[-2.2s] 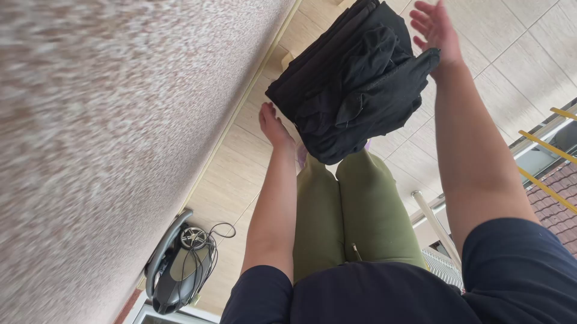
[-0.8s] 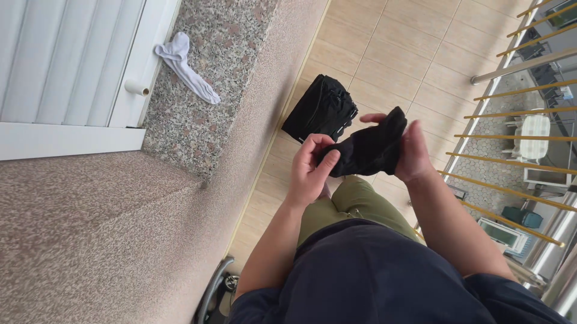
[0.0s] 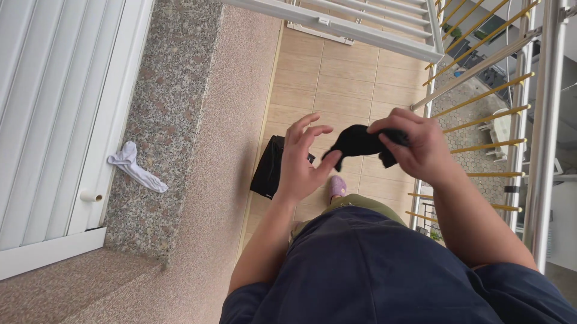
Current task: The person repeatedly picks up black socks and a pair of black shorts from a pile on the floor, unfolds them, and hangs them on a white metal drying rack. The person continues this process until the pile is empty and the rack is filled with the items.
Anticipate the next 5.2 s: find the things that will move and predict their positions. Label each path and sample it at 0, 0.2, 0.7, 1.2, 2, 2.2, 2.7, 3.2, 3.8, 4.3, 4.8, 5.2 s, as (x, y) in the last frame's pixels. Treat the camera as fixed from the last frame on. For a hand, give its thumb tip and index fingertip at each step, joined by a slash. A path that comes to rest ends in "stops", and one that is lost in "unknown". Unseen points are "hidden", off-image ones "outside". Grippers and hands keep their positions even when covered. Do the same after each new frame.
black sock: (365, 141) (373, 125) (423, 77) (399, 49) (393, 68) (399, 61) (411, 66) (416, 62) stops
black sock: hidden hidden hidden (376, 34) (373, 53) (375, 41) (388, 50) (375, 51) stops
black sock: hidden hidden hidden hidden hidden hidden hidden hidden hidden hidden (273, 169) (294, 136)
left hand: (341, 153)/(330, 131) (401, 144)/(380, 69) (377, 101)/(373, 107) (389, 10)/outside (369, 48)/(375, 27) (383, 36)/(385, 13) (402, 18)/(394, 20) (344, 48)/(341, 40) (258, 146)/(256, 145) (251, 173)/(250, 172) (240, 165)/(246, 180) (239, 127)/(237, 124)
right hand: (379, 133)/(370, 129) (367, 112)/(361, 103) outside outside (393, 48)/(395, 17) (393, 42)/(403, 8) (431, 30)/(432, 26) (412, 67)/(414, 55) (298, 140)/(293, 138) (275, 168)/(272, 160) (257, 160)/(257, 156) (301, 127)/(307, 122)

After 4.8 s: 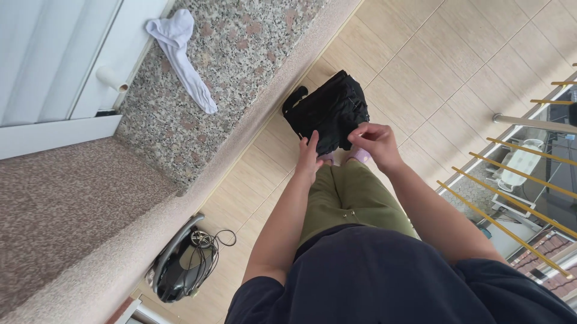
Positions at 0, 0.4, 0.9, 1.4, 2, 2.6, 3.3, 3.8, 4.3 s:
black sock: (338, 133) (406, 131) (483, 196) outside outside outside outside stops
left hand: (318, 128)/(307, 138) (379, 119)/(378, 114) (548, 181)/(548, 184) outside outside outside (454, 73)/(464, 68) (345, 121)/(348, 117) (319, 139)/(321, 136)
right hand: (346, 141)/(350, 137) (463, 173)/(475, 170) outside outside outside outside (544, 105)/(552, 91) (371, 112)/(371, 109) (340, 112)/(339, 100)

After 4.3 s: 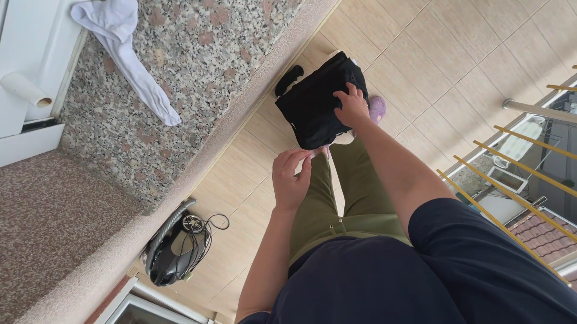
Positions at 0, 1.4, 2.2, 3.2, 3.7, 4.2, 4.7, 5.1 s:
black sock: hidden hidden hidden hidden hidden hidden (342, 145) (469, 131)
left hand: (309, 157)/(312, 154) outside outside (393, 75)/(390, 70) (332, 118)/(331, 115) (306, 144)/(306, 140) (342, 162)/(346, 136) (496, 182)/(526, 161)

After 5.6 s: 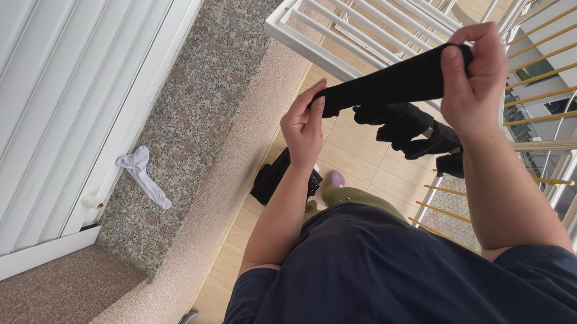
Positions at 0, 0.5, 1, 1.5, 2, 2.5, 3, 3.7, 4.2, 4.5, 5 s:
black sock: (394, 84) (391, 56) (349, 79) (348, 81) (347, 87) stops
black sock: hidden hidden hidden hidden hidden hidden hidden (272, 210) (275, 201) (312, 203) (361, 88)
left hand: (322, 100)/(324, 86) (311, 93)/(312, 102) (333, 98)/(331, 97) (331, 96)/(325, 92) (268, 144)/(267, 143) (257, 181)/(256, 180) (256, 203)/(256, 201) (272, 216)/(269, 199) (263, 214)/(260, 208) (264, 199)/(274, 186) (285, 121)/(319, 113)
right hand: (451, 45)/(453, 46) outside (369, 33)/(360, 27) (355, 66)/(347, 54) (321, 137)/(317, 134) (296, 178)/(294, 176) (297, 199)/(293, 192) (284, 212)/(282, 205) (321, 173)/(325, 170) (374, 166)/(383, 172) (440, 8)/(443, 14)

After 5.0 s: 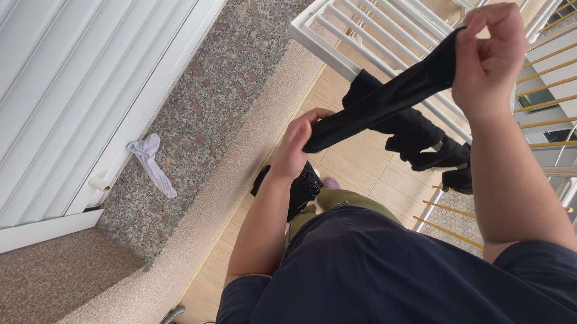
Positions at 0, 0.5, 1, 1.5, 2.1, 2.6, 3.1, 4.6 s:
black sock: (388, 97) (347, 66) (335, 80) (335, 78) (343, 87) stops
left hand: (308, 123)/(338, 119) (314, 83)/(319, 89) (324, 78)/(324, 76) (323, 97)/(312, 80) (303, 144)/(295, 129) (269, 183)/(266, 176) (261, 208)/(260, 202) (248, 128)/(257, 135)
right hand: (469, 28)/(472, 33) outside (344, 45)/(329, 41) (356, 84)/(342, 61) (366, 126)/(364, 116) (311, 191)/(307, 185) (303, 202)/(301, 189) (432, 61)/(428, 65)

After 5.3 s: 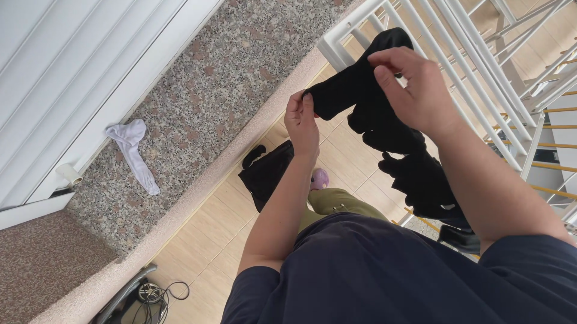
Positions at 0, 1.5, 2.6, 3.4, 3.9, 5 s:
black sock: (356, 79) hidden hidden hidden (342, 90) (342, 90)
pair of black socks: hidden hidden (271, 185) (276, 214) (309, 262) outside
left hand: (307, 96)/(311, 94) (258, 189)/(260, 186) (259, 182)/(260, 179) (258, 215)/(265, 209) (241, 241)/(248, 251) (555, 275)/(560, 276)
right hand: (379, 68)/(369, 61) (297, 194)/(297, 187) (282, 193)/(281, 189) (296, 196)/(288, 192) (389, 263)/(375, 266) outside

